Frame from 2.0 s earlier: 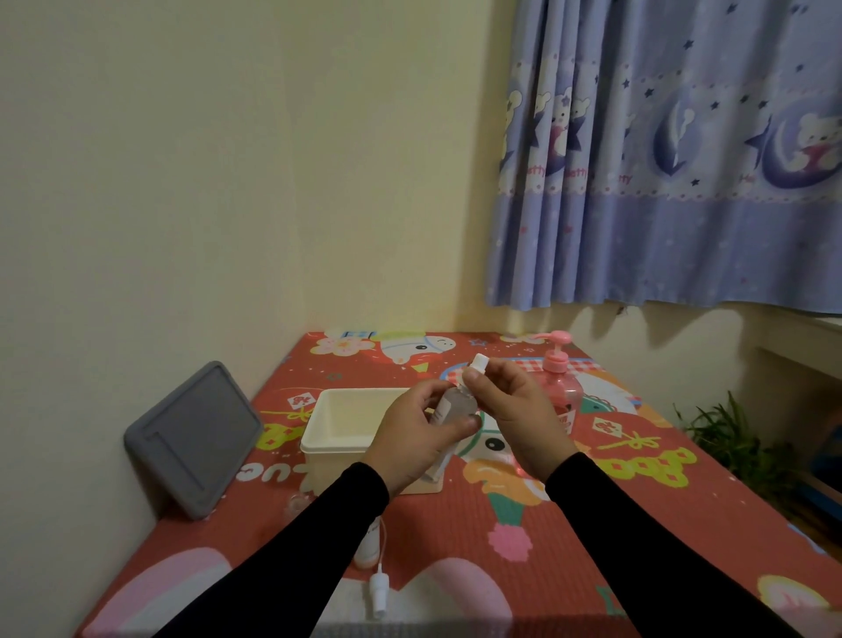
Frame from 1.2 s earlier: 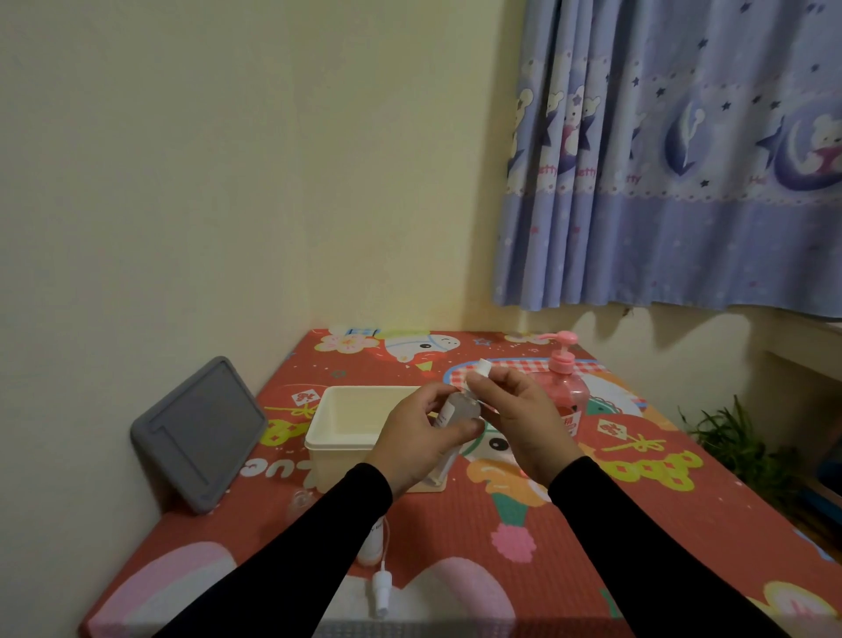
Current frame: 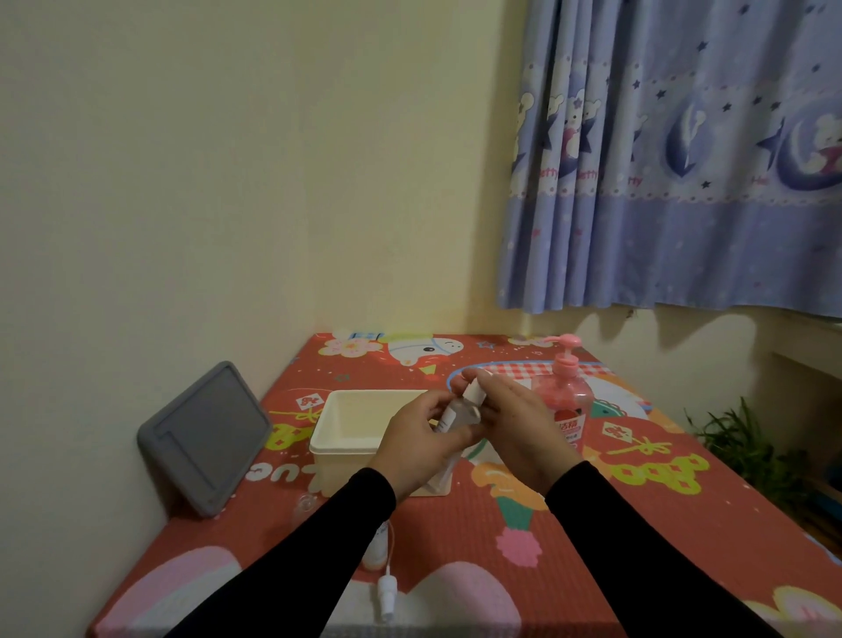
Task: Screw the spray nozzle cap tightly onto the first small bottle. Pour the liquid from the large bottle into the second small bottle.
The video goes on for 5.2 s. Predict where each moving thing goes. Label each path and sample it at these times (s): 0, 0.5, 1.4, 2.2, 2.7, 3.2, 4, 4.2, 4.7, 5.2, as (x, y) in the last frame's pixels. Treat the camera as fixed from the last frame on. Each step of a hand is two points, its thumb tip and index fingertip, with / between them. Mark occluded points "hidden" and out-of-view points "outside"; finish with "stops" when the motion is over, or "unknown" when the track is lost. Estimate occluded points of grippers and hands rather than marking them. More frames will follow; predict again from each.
taller clear small bottle: (453, 431) (454, 438) (447, 439) (459, 456) (459, 440) (460, 437) (453, 509) (458, 507) (449, 516) (449, 516)
white spray nozzle cap: (476, 391) (481, 385) (472, 387) (480, 388) (480, 388) (479, 388) (452, 469) stops
small clear bottle with white label: (376, 549) (376, 549) (376, 549) (376, 549) (376, 549) (376, 549) (376, 549) (376, 549) (376, 549) (378, 479)
left hand: (483, 424)/(471, 407) (481, 427)/(473, 413) (475, 424)/(467, 409) (479, 422)/(482, 426) (484, 418)/(475, 406) (485, 419)/(472, 410) (470, 497)/(457, 490) (474, 499)/(459, 492) (413, 492)/(374, 452) (390, 483)/(376, 466)
right hand: (475, 376)/(457, 378) (467, 386)/(454, 381) (470, 389)/(465, 396) (472, 385)/(455, 389) (472, 383)/(460, 402) (468, 380)/(467, 406) (487, 481)/(495, 459) (494, 496)/(499, 467) (491, 497)/(497, 467) (497, 463)/(503, 436)

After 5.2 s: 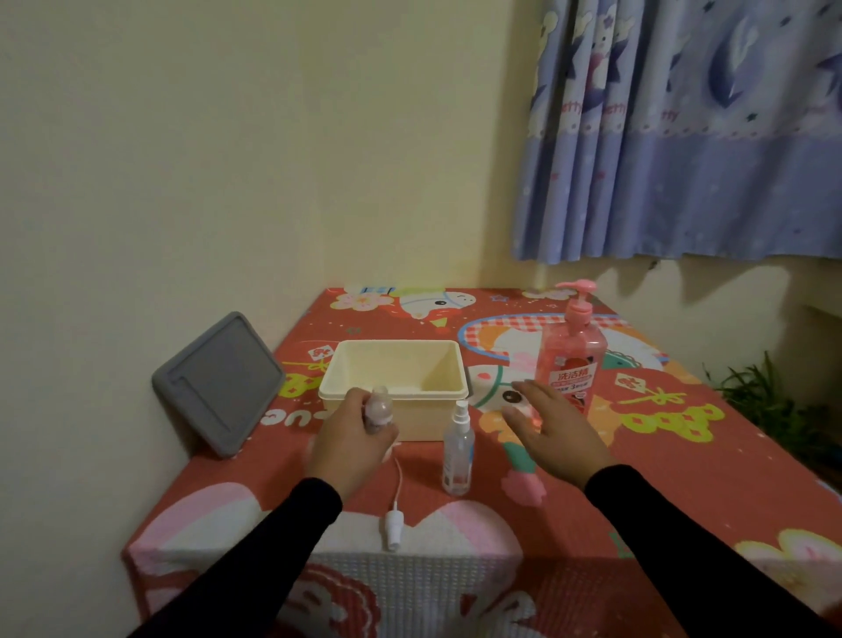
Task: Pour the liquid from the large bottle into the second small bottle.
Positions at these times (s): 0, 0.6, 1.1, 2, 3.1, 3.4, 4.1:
small clear bottle with white label: (379, 416) (490, 308) (536, 291) (545, 291) (547, 291) (547, 298) (550, 291)
left hand: (397, 425)/(383, 409) (498, 324)/(487, 305) (535, 307)/(533, 292) (547, 301)/(549, 281) (549, 299)/(552, 274) (548, 309)/(552, 290) (550, 300)/(554, 278)
right hand: (504, 407)/(511, 382) (558, 253)/(562, 246) (582, 231)/(580, 247) (562, 248)/(564, 275) (556, 242)/(552, 274) (550, 258)/(545, 285) (556, 241)/(547, 274)

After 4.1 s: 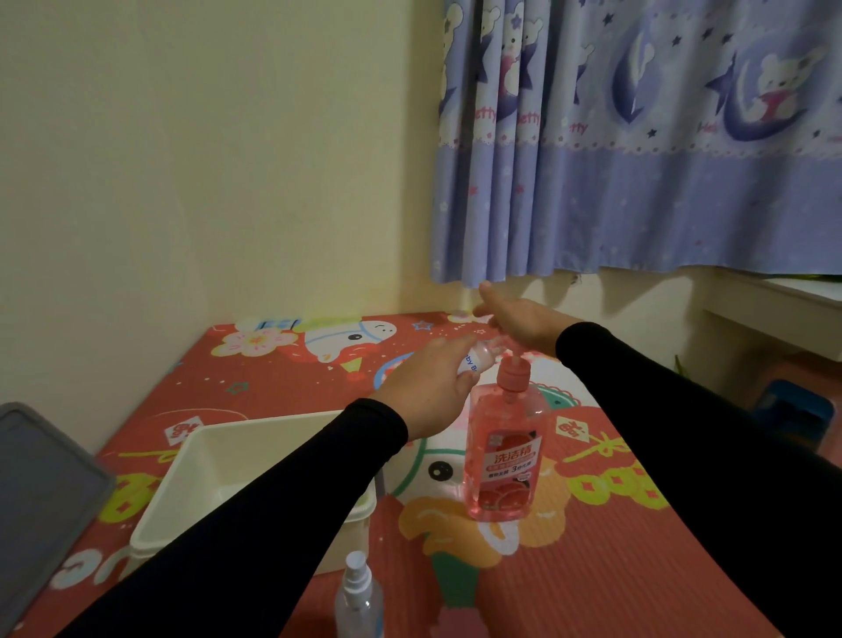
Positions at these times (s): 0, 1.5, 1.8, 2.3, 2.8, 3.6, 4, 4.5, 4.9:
left hand: (476, 364)/(479, 330) (475, 373)/(477, 337) (471, 377)/(474, 342) (474, 378)/(476, 346) (475, 373)/(475, 340) (474, 375)/(476, 343) (478, 379)/(479, 353) (476, 378)/(477, 343) (475, 371)/(476, 337)
right hand: (478, 279)/(470, 317) (473, 286)/(459, 330) (473, 291)/(459, 333) (474, 291)/(459, 333) (474, 286)/(460, 329) (469, 289)/(463, 328) (473, 296)/(462, 332) (469, 296)/(459, 334) (472, 285)/(463, 329)

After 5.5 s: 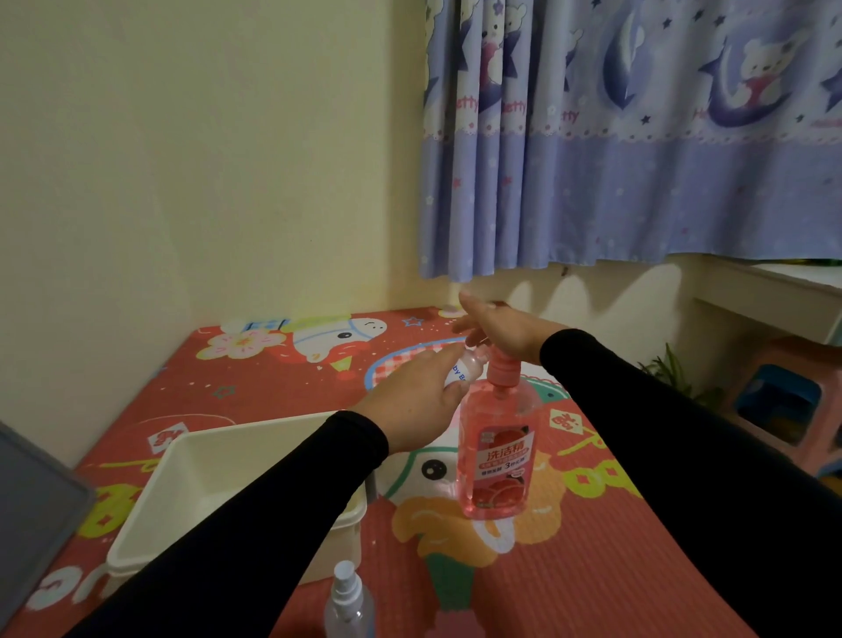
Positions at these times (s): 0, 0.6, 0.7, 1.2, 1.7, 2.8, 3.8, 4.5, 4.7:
right hand: (459, 291)/(448, 332) (460, 295)/(449, 332) (461, 287)/(449, 327) (458, 291)/(448, 331) (460, 291)/(449, 332) (458, 287)/(448, 328) (459, 290)/(447, 331) (464, 269)/(448, 321) (460, 288)/(448, 335)

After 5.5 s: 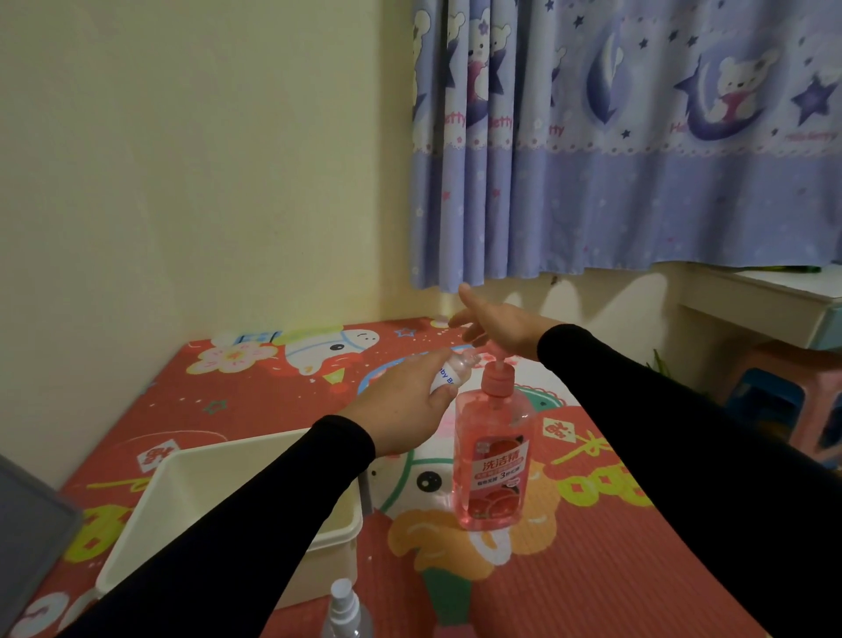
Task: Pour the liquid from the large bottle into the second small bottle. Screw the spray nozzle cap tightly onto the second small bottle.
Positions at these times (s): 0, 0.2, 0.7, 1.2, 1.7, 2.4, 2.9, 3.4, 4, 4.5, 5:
small clear bottle with white label: (451, 372) (449, 384) (448, 380) (436, 386) (392, 396) (209, 552) (129, 628) (124, 632) outside (181, 632) outside
white spray nozzle cap: hidden hidden hidden hidden hidden outside outside outside (325, 460) (336, 450) (244, 538)
left hand: (454, 377)/(460, 351) (455, 387)/(460, 365) (459, 388)/(458, 368) (450, 395)/(443, 375) (410, 401)/(397, 378) (228, 533)/(211, 499) (148, 617)/(133, 572) (142, 624)/(124, 584) (179, 626)/(161, 610) outside/(191, 597) outside/(227, 578)
right hand: (456, 280)/(441, 328) (455, 294)/(442, 340) (472, 271)/(457, 305) (478, 263)/(461, 297) (485, 269)/(485, 301) (354, 543)/(340, 488) outside outside (310, 467)/(309, 448) (319, 451)/(319, 437) (249, 529)/(229, 531)

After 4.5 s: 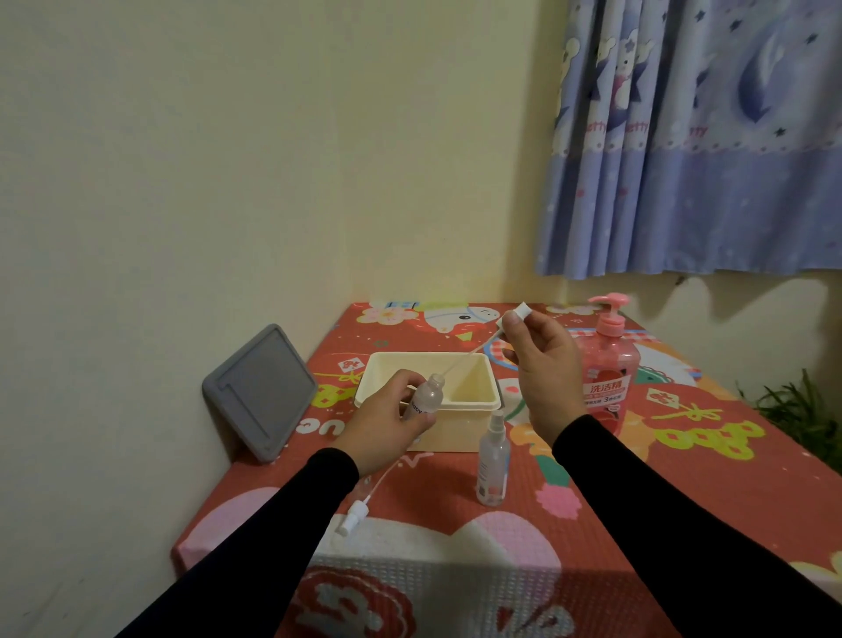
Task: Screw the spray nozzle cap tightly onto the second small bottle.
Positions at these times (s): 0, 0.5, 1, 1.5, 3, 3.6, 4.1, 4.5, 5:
small clear bottle with white label: (425, 401) (445, 400) (450, 403) (454, 394) (455, 388) stops
white spray nozzle cap: (518, 314) (472, 346) (471, 350) (474, 342) (476, 341) (476, 350) (482, 346) (473, 350) (482, 346)
left hand: (435, 410)/(430, 387) (458, 399)/(452, 376) (462, 390)/(470, 372) (471, 386)/(465, 360) (476, 388)/(462, 360) (479, 391)/(462, 364) (481, 394)/(466, 368) (473, 390)/(458, 368) (483, 387)/(467, 365)
right hand: (510, 314)/(504, 315) (471, 347)/(460, 348) (473, 349)/(455, 353) (470, 342)/(466, 354) (469, 344)/(459, 348) (472, 340)/(457, 344) (459, 346)/(461, 348) (473, 346)/(455, 348) (450, 339)/(460, 347)

